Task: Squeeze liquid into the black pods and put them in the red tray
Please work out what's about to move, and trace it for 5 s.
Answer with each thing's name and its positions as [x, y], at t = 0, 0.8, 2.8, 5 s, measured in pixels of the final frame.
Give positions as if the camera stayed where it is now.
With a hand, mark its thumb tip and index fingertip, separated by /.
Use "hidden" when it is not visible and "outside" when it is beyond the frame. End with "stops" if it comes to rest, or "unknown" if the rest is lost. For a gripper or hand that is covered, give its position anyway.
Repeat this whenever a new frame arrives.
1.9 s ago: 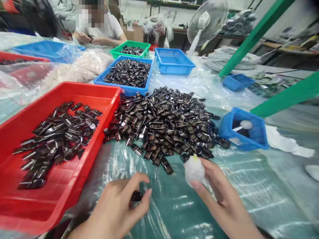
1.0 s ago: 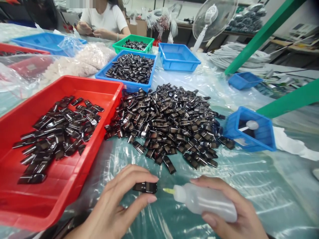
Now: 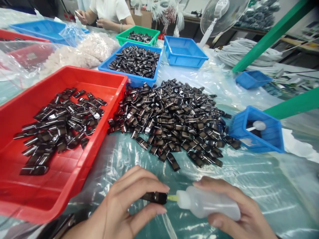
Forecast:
translucent squeeze bottle with yellow nozzle: [208, 203] [209, 199] [206, 169] [206, 169]
glossy black pod: [155, 197] [156, 190] [140, 168] hidden
left hand: [164, 206]/[171, 192] [159, 197]/[169, 182] [139, 171]/[150, 163] [128, 157]/[137, 136]
right hand: [207, 212]/[197, 185] [208, 211]/[199, 183] [186, 208]/[173, 206] [266, 187]/[288, 179]

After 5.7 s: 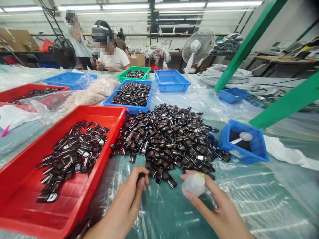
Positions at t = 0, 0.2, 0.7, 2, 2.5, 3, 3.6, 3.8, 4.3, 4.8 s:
translucent squeeze bottle with yellow nozzle: [194, 185] [192, 191] [191, 201] [186, 213] [186, 214] [185, 213] [189, 212] [190, 210] [191, 205] [193, 205]
glossy black pod: [141, 177] [137, 196] [141, 194] [146, 208] [146, 208] [146, 208] [149, 202] [153, 201] stops
left hand: [143, 178]/[149, 177] [145, 187]/[150, 184] [144, 198]/[149, 195] [156, 222]/[155, 208] [157, 220]/[156, 208] [158, 216]/[156, 207] [153, 209]/[159, 194] [145, 204]/[160, 193] [146, 205]/[159, 188] [150, 207]/[158, 192]
right hand: [188, 189]/[185, 175] [187, 197]/[182, 177] [186, 209]/[184, 187] [179, 231]/[172, 201] [179, 231]/[172, 202] [180, 230]/[172, 200] [183, 229]/[180, 196] [185, 228]/[180, 196] [187, 219]/[181, 193] [191, 221]/[183, 194]

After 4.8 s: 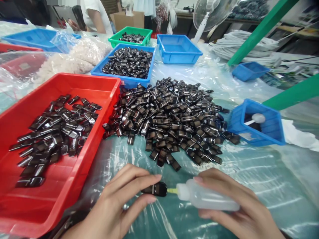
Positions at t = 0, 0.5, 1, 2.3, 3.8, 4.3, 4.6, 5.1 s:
translucent squeeze bottle with yellow nozzle: [207, 197] [208, 199] [208, 198] [200, 167] stops
glossy black pod: [156, 189] [156, 192] [156, 191] [131, 164] [158, 211] hidden hidden hidden
left hand: [152, 195]/[162, 179] [153, 196]/[162, 181] [153, 199]/[161, 182] [130, 169]/[137, 155] [141, 214]/[159, 201] unknown
right hand: [199, 207]/[193, 182] [201, 209]/[193, 183] [201, 214]/[193, 183] unknown

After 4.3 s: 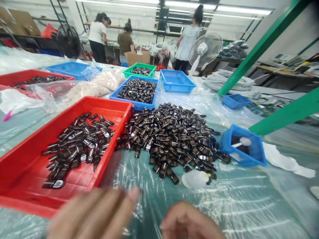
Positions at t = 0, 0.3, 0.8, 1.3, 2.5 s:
translucent squeeze bottle with yellow nozzle: [195, 179] [195, 179] [195, 179] [195, 179] [168, 196]

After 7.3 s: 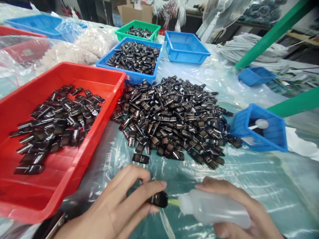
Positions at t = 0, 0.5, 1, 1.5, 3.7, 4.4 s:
translucent squeeze bottle with yellow nozzle: [214, 209] [213, 175] [203, 169] [203, 169] [203, 169] [216, 183]
glossy black pod: [158, 199] [135, 165] [140, 172] [145, 179] hidden hidden
glossy black pod: [141, 159] [141, 159] [141, 159] [141, 159] [141, 159] [144, 179]
left hand: [152, 201]/[164, 184] [132, 172]/[143, 155] [136, 177]/[150, 160] [142, 188]/[154, 173] [91, 171]/[101, 142] [150, 174]/[147, 187]
right hand: [212, 229]/[201, 192] [203, 184]/[202, 164] [180, 194]/[167, 186] [165, 181]/[156, 183] [264, 207]/outside [220, 184]/[205, 168]

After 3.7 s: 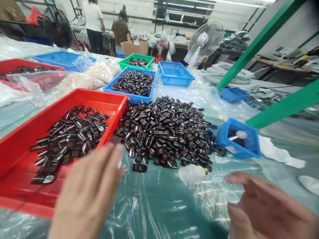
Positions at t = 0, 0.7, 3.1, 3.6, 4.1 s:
translucent squeeze bottle with yellow nozzle: [192, 174] [201, 184] hidden hidden hidden
glossy black pod: [140, 168] [142, 182] [153, 192] [153, 191] [154, 185]
left hand: [102, 175]/[113, 150] [148, 179]/[146, 191] [156, 203]/[164, 189] [158, 199]/[162, 182] [150, 191]/[160, 177]
right hand: [228, 195]/[252, 179] [204, 185]/[193, 172] unknown

